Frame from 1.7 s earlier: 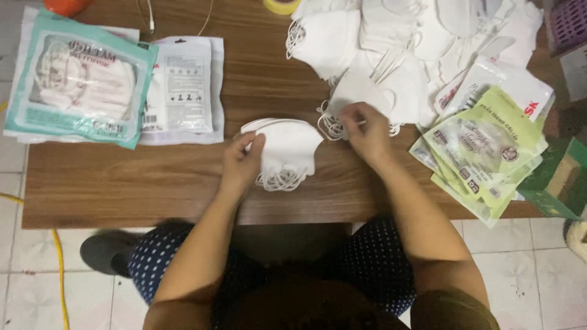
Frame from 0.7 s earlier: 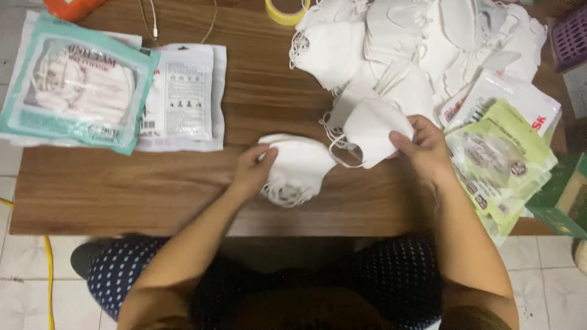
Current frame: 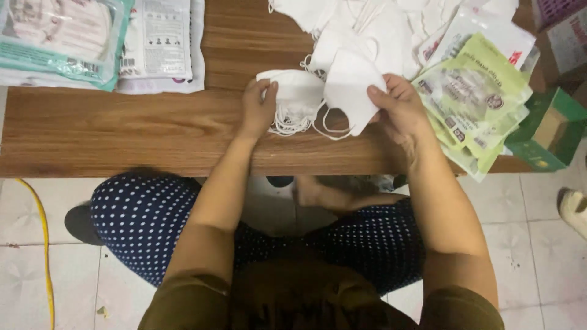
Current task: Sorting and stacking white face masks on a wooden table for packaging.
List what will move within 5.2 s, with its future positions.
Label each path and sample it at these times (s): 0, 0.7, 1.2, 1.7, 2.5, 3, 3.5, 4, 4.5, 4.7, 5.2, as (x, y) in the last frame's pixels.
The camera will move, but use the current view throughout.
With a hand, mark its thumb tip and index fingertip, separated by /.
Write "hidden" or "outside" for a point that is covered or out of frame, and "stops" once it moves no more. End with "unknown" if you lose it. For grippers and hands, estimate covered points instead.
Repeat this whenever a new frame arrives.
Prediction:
stack of white face masks: (295, 95) (299, 91) (306, 97) (294, 95) (279, 79) (233, 94) (279, 104) (283, 110) (283, 124) stops
white face mask: (353, 90) (345, 108) (352, 106) (329, 92) (282, 73) (231, 92) (279, 102) (283, 108) hidden hidden hidden
white face mask: hidden hidden hidden hidden hidden hidden hidden (343, 67) (287, 122) stops
left hand: (277, 83)/(276, 84) (284, 82)/(286, 84) (291, 85)/(292, 88) (281, 76)/(287, 78) (245, 62)/(248, 57) (199, 85)/(206, 76) (251, 90)/(256, 84) (258, 97)/(265, 95) (263, 104)/(273, 105) (266, 103)/(275, 105) (262, 106)/(268, 105)
right hand: (371, 86)/(372, 86) (359, 106)/(358, 104) (365, 105)/(364, 104) (344, 86)/(347, 86) (328, 79)/(332, 76) (291, 113)/(302, 90) (344, 65)/(363, 39) (354, 58)/(358, 52) (297, 109)/(300, 104) (298, 108)/(298, 105) (353, 63)/(359, 53)

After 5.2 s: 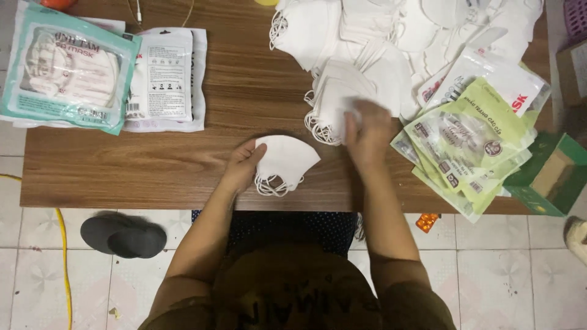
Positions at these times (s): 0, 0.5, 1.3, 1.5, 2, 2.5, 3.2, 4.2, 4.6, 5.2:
white face mask: hidden (345, 101) (344, 103) (344, 105) (298, 149) (289, 156) (287, 151) (286, 151) (288, 152) (283, 152)
white face mask: hidden hidden hidden hidden hidden hidden (339, 108) (339, 108) (340, 111) (330, 124)
right hand: (348, 112)/(354, 103) (356, 115)/(365, 105) (353, 114)/(364, 103) (354, 111)/(360, 109) (307, 141)/(316, 136) (298, 148)/(304, 143) (352, 114)/(362, 102) (353, 114)/(363, 101) (355, 113)/(361, 108) (353, 118)/(358, 114)

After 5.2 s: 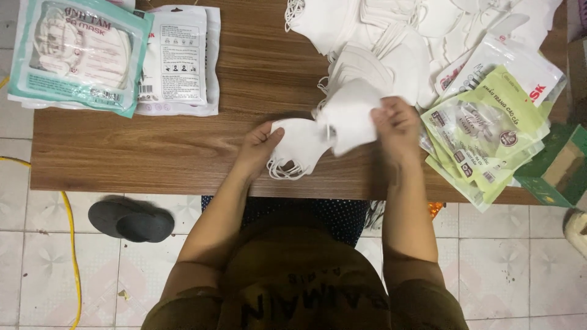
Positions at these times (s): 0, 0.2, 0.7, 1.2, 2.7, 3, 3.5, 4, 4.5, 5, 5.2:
stack of white face masks: (298, 144) (287, 148) (300, 150) (301, 145) (302, 148) (303, 147) (302, 147) (299, 150) (301, 145) (302, 142) (301, 140)
white face mask: (351, 115) (313, 142) (305, 149) (303, 143) hidden hidden hidden hidden hidden hidden hidden
white face mask: hidden hidden hidden hidden (357, 94) (357, 94) (359, 96) (306, 141) (304, 143) (304, 139) (303, 137)
right hand: (374, 109)/(380, 105) (329, 135)/(332, 129) (321, 139)/(322, 133) (363, 114)/(381, 96) (355, 112)/(360, 110) (363, 111)/(384, 94) (384, 100)/(390, 99) (330, 129)/(335, 128) (329, 127)/(334, 124) (366, 110)/(385, 96) (370, 106)/(380, 101)

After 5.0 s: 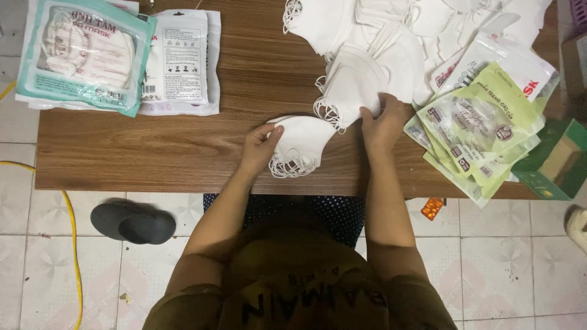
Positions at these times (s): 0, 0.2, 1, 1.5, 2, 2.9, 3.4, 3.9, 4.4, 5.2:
white face mask: (352, 92) (353, 93) (306, 140) (308, 142) (307, 142) (303, 141) hidden hidden hidden hidden
white face mask: hidden hidden (353, 90) (353, 90) (354, 91) (353, 112) (311, 144) (310, 142) (311, 142) hidden
white face mask: hidden hidden hidden hidden hidden hidden (354, 86) (354, 86) (350, 89) (330, 120)
left hand: (278, 129)/(282, 127) (278, 128)/(281, 126) (278, 125)/(285, 127) (282, 132)/(286, 131) (279, 132)/(285, 133) (286, 136)/(293, 130) (293, 129)/(296, 129) (291, 126)/(293, 129) (294, 133)/(302, 128) (294, 118)/(300, 118)
right hand: (364, 110)/(383, 96) (369, 107)/(378, 101) (332, 129)/(335, 129) (342, 122)/(349, 119) (365, 112)/(381, 100) (382, 107)/(388, 102) (334, 132)/(339, 126) (332, 128)/(339, 124) (365, 111)/(379, 101) (362, 115)/(365, 113)

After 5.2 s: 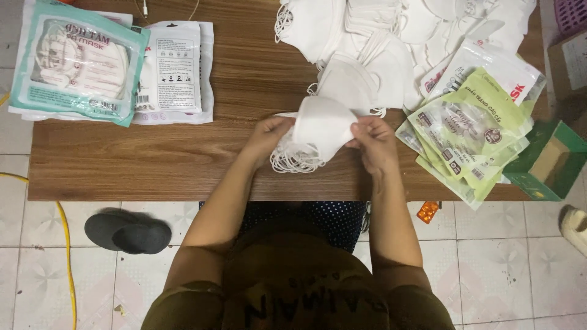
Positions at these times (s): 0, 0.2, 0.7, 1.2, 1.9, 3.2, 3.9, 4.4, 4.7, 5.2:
stack of white face masks: (295, 145) (294, 143) (304, 139) (295, 133) (294, 150) (349, 94) (346, 87) stops
white face mask: (324, 126) (316, 131) (310, 133) (345, 128) (287, 127) (294, 141) hidden hidden hidden hidden
white face mask: hidden hidden hidden hidden hidden (355, 94) (303, 151) (300, 148) stops
left hand: (289, 124)/(295, 124) (286, 113)/(295, 113) (283, 113)/(292, 114) (271, 115)/(280, 110) (259, 120)/(262, 114) (274, 127)/(279, 122) stops
right hand: (354, 121)/(358, 118) (346, 126)/(348, 125) (337, 132)/(341, 127) (379, 127)/(380, 122) (331, 127)/(337, 121) (364, 104)/(372, 93) (318, 137)/(316, 134) (316, 135)/(315, 133) (314, 137)/(313, 134) (359, 106)/(371, 91)

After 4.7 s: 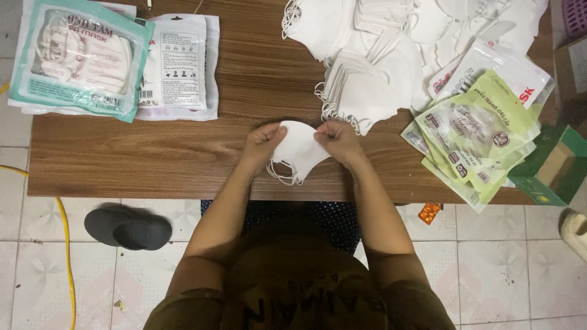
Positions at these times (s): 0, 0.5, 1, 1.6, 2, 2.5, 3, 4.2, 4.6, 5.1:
white face mask: (367, 96) (367, 96) (360, 94) (297, 143) (294, 144) (301, 143) (301, 142) hidden hidden hidden
white face mask: hidden hidden hidden hidden hidden (361, 95) (363, 94) (304, 144) stops
white face mask: hidden hidden hidden hidden hidden hidden hidden hidden (359, 97) (353, 110)
right hand: (317, 137)/(316, 134) (364, 107)/(377, 92) (368, 101)/(375, 97) (302, 139)/(308, 130) (299, 139)/(305, 130) (363, 100)/(384, 76) (376, 94)/(380, 89) (333, 115)/(337, 103) (366, 106)/(380, 85) (372, 96)/(381, 90)

